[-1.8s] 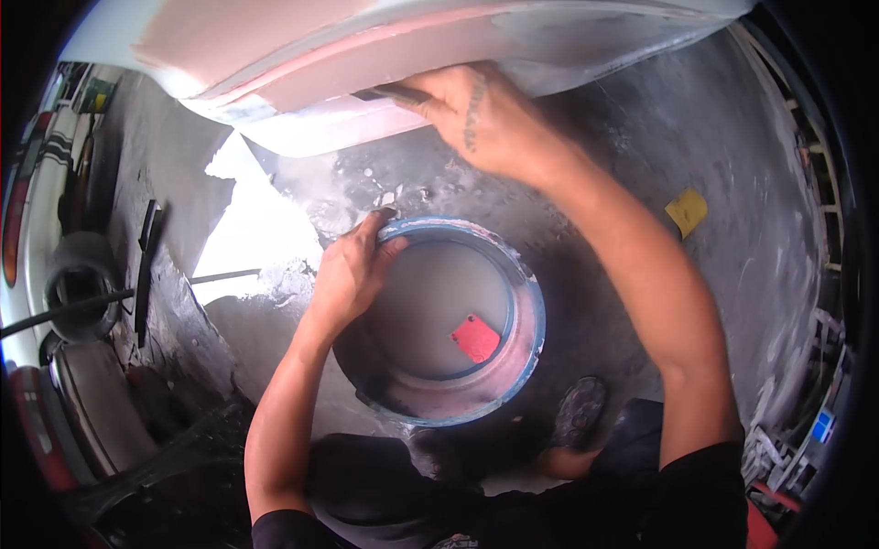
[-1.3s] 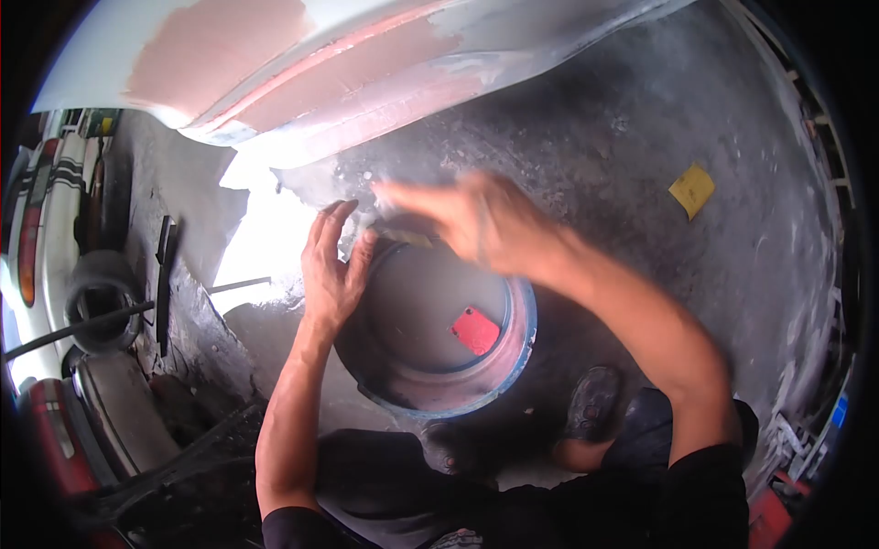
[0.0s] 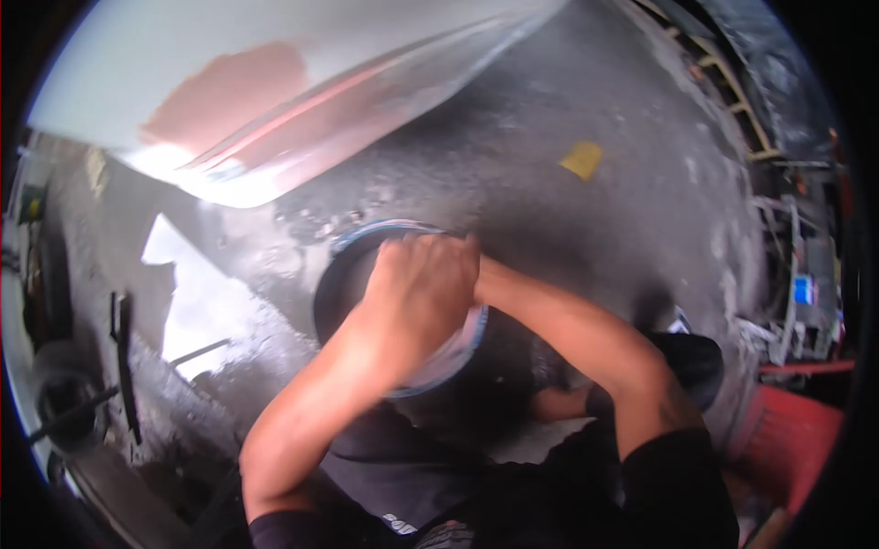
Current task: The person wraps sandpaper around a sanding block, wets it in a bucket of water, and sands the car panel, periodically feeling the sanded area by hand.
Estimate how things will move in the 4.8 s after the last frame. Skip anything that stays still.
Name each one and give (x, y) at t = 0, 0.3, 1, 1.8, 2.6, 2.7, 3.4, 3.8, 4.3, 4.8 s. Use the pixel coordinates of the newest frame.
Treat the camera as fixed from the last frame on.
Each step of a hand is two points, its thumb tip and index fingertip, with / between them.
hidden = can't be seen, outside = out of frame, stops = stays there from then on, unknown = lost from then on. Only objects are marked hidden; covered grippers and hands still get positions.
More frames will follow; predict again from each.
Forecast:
black sandpaper with yellow backing: hidden (401, 278) (398, 275) (398, 265) (390, 268) (381, 259) (410, 202) (415, 200) (416, 190) (413, 192)
left hand: (464, 281)/(458, 234) (585, 390)/(597, 308) (507, 400)/(499, 334) (390, 330)/(386, 285) (367, 272)/(375, 246) (370, 271)/(374, 241) (405, 213)/(397, 205) (417, 214)/(405, 202) (404, 204)/(385, 185) (399, 205)/(388, 196)
right hand: (404, 272)/(392, 265) (399, 285)/(395, 277) (406, 280)/(402, 269) (419, 279)/(390, 271) (401, 280)/(379, 267) (394, 270)/(369, 250) (420, 211)/(417, 211) (430, 205)/(428, 187) (429, 189)/(420, 173) (422, 186)/(423, 173)

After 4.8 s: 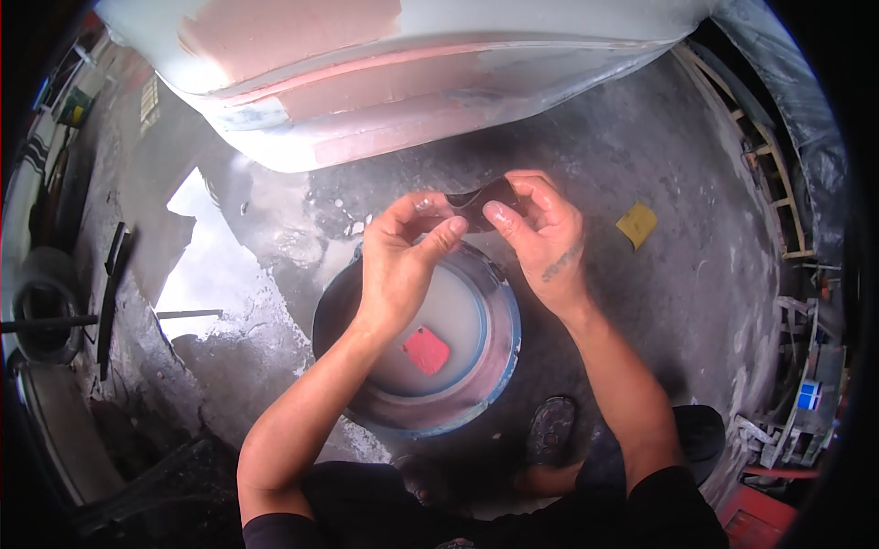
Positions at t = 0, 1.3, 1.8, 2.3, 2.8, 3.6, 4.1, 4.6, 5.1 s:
black sandpaper with yellow backing: (478, 205) (486, 121) (464, 120) (467, 120) (459, 120) (493, 122) (435, 121) (520, 126) (465, 124)
left hand: (459, 215)/(447, 201) (428, 208)/(415, 203) (427, 207)/(415, 207) (429, 207)/(415, 209) (429, 209)/(417, 213) (426, 208)/(413, 210) (430, 207)/(416, 213) stops
right hand: (492, 199)/(495, 186) (506, 118)/(491, 98) (477, 124)/(483, 116) (490, 117)/(465, 90) (483, 119)/(462, 94) (500, 119)/(482, 92) (469, 118)/(454, 92) (526, 123)/(506, 96) (485, 125)/(470, 95)

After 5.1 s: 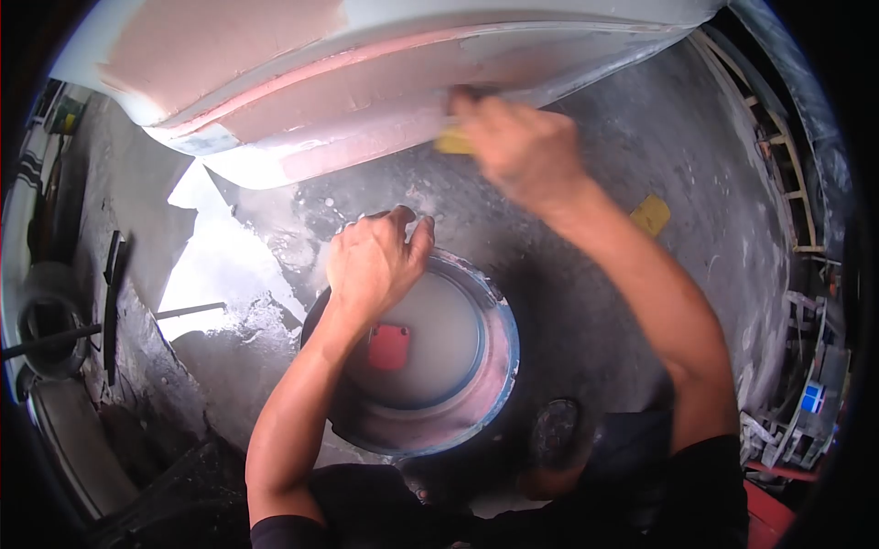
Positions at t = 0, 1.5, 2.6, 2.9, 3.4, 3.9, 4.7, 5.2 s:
black sandpaper with yellow backing: (456, 124) (416, 135) (333, 158) (347, 152) (374, 139) (345, 149) (327, 161) (392, 141)
left hand: (423, 216)/(405, 224) (392, 261)/(381, 247) stops
right hand: (480, 123)/(460, 88) (415, 154)/(400, 114) (362, 175)/(355, 130) (367, 174)/(361, 131) (386, 167)/(365, 129) (375, 169)/(360, 129) (361, 179)/(344, 139) (398, 168)/(387, 126)

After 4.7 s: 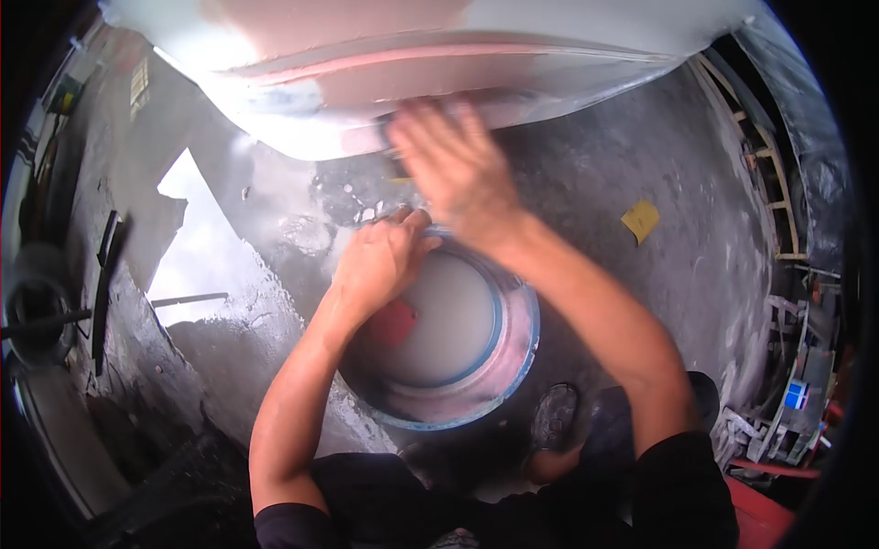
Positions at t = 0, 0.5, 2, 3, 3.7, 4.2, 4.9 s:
black sandpaper with yellow backing: (391, 139) (451, 129) (385, 135) (410, 129) (395, 131) (433, 127) (414, 130)
right hand: (421, 158)/(410, 120) (453, 152)/(447, 115) (423, 151)/(413, 112) (434, 147)/(427, 111) (426, 157)/(419, 118) (448, 150)/(435, 114) (439, 153)/(429, 112)

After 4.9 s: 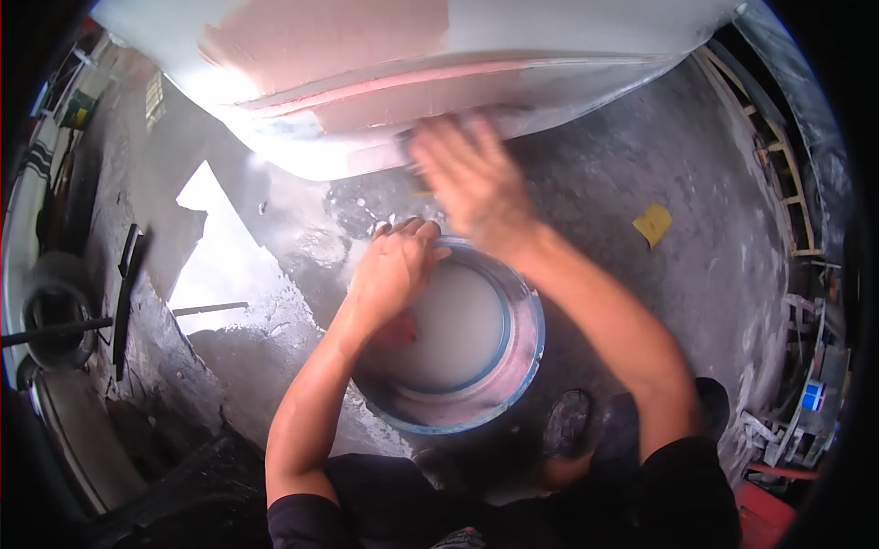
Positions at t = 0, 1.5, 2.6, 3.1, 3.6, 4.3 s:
black sandpaper with yellow backing: (412, 150) (455, 148) hidden (477, 332) (471, 343) (472, 345)
left hand: (435, 247)/(425, 235) (442, 247)/(429, 237) (595, 184)/(578, 115) (433, 300)/(424, 281) (410, 182)/(409, 190) (471, 177)/(454, 100)
right hand: (438, 171)/(426, 132) (463, 163)/(451, 128) (498, 328)/(482, 321) (489, 339)/(485, 326) (484, 345)/(484, 341) (484, 346)/(491, 348)

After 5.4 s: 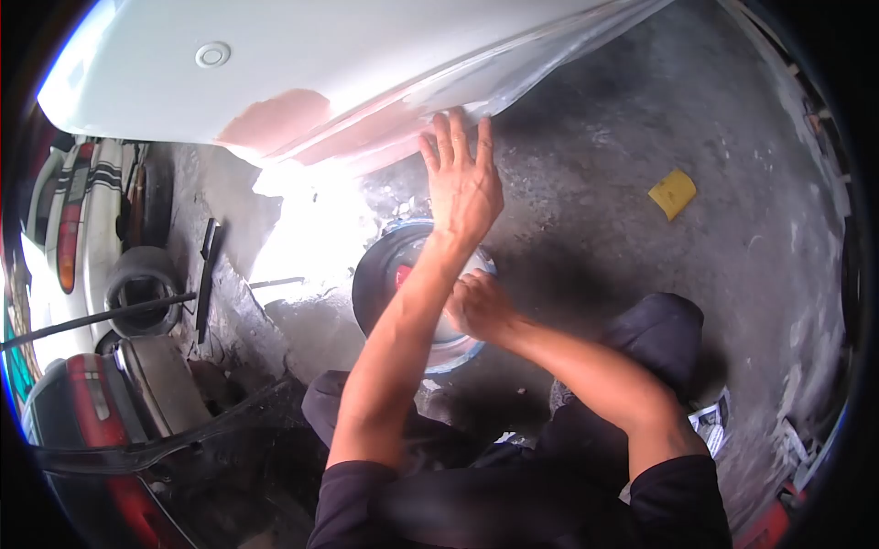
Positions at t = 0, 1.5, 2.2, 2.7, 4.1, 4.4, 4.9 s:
black sandpaper with yellow backing: hidden (410, 259) (358, 255) (363, 255) (402, 254) (389, 244) (387, 236)
red and blue sanding block: (404, 277) (404, 277) (405, 286) (387, 260) (423, 234) (410, 242) (409, 231)
left hand: (490, 163)/(480, 109) (416, 264)/(422, 239) (353, 250)/(360, 245) (355, 250)/(358, 254) (411, 286)/(390, 242) (383, 266)/(387, 238) (384, 258)/(402, 237)
right hand: (448, 300)/(450, 291) (435, 289)/(422, 238) (409, 303)/(397, 277) (385, 285)/(374, 244) (415, 231)/(401, 213) (398, 247)/(406, 212) (390, 253)/(396, 222)

